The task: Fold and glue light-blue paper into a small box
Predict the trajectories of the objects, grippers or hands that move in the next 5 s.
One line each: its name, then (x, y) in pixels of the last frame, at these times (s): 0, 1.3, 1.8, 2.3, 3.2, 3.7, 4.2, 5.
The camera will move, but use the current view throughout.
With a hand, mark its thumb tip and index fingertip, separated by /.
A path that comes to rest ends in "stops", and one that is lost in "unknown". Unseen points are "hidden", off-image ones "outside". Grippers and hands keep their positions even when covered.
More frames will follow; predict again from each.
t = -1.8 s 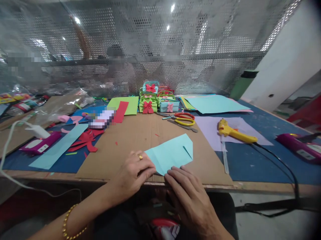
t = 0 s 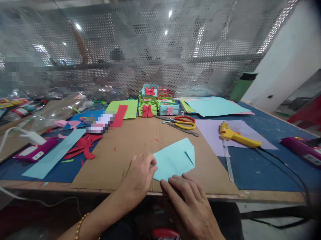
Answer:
left hand: (154, 165)/(155, 168) (161, 194)/(158, 176) (154, 192)/(153, 178) (161, 200)/(159, 179) (94, 123)/(101, 120) (87, 124)/(97, 116) (157, 193)/(164, 178) (163, 198)/(161, 179)

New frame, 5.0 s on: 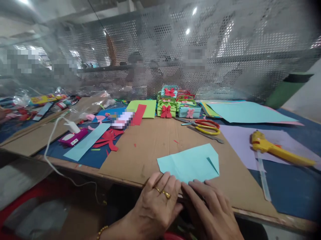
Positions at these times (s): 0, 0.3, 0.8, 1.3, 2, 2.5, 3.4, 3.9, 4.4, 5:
left hand: (183, 202)/(181, 182) (182, 200)/(181, 183) (180, 193)/(180, 188) (175, 180)/(171, 181) (178, 185)/(172, 180) (168, 174)/(164, 171) (163, 174)/(164, 170) (158, 170)/(162, 170) stops
right hand: (192, 206)/(184, 186) (193, 208)/(185, 188) (192, 207)/(184, 187) (198, 208)/(188, 191) (195, 204)/(185, 190) (196, 203)/(185, 190) (194, 202)/(184, 189) (191, 197)/(183, 191) (192, 202)/(183, 191) (192, 200)/(185, 191)

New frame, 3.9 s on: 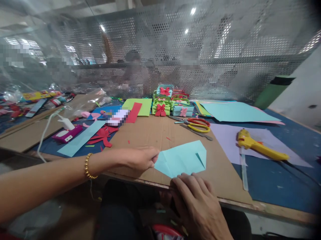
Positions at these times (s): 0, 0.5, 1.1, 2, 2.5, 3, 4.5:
left hand: (149, 165)/(153, 164) (150, 165)/(152, 163) (149, 165)/(152, 164) (150, 164)/(153, 163) (164, 174)/(165, 168) (173, 195)/(167, 167) (168, 186)/(171, 171)
right hand: (178, 187)/(171, 182) (178, 192)/(171, 183) (178, 189)/(173, 183) (177, 188)/(172, 179) (179, 189)/(172, 179) (176, 198)/(172, 180) (179, 192)/(173, 178)

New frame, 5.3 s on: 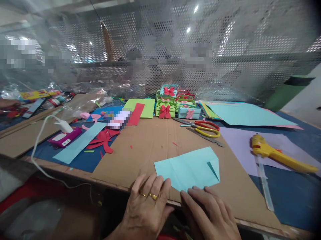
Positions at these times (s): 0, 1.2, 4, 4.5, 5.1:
smartphone: (119, 120) (119, 120) (116, 121) (116, 124) (113, 126)
left hand: (173, 202)/(170, 181) (177, 202)/(176, 177) (117, 129)/(107, 114) (121, 128)/(110, 114) (180, 204)/(182, 186)

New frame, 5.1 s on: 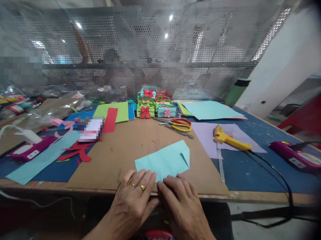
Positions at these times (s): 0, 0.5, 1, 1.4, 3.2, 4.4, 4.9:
light-blue folded paper sheet: (164, 161) (164, 165) (161, 164) (161, 165) (161, 127) (159, 133) (161, 127)
left hand: (156, 192)/(158, 176) (156, 197)/(153, 172) (152, 194)/(148, 168) (154, 197)/(151, 170) (152, 115)/(151, 119) (150, 118)/(153, 121) (146, 112)/(145, 118)
right hand: (165, 196)/(158, 183) (185, 182)/(182, 165) (172, 198)/(176, 169) (173, 198)/(177, 170) (165, 123)/(172, 129) (162, 123)/(173, 132) (176, 112)/(188, 123)

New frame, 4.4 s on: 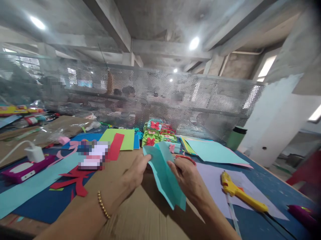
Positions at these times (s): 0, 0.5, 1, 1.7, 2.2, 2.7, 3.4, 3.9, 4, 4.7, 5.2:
light-blue folded paper sheet: (165, 172) (167, 166) (168, 164) (167, 162) (165, 171) (157, 198) (149, 217) (146, 224) (145, 224) (143, 221) (142, 225)
left hand: (156, 154)/(158, 156) (154, 147)/(151, 153) (156, 149)/(155, 152) (155, 148)/(152, 153) (154, 152)/(151, 155) (152, 172)/(150, 172) (146, 180)/(141, 181) (144, 181)/(142, 180) (143, 180)/(142, 179) (143, 168)/(146, 169) (105, 194)/(106, 177)
right hand: (169, 162)/(179, 174) (182, 152)/(194, 165) (185, 151)/(195, 164) (187, 150)/(198, 164) (187, 151)/(194, 163) (187, 151)/(186, 157) (165, 176)/(169, 181) (158, 180)/(157, 185) (157, 182)/(157, 189) (154, 190)/(162, 200) (153, 194)/(160, 201)

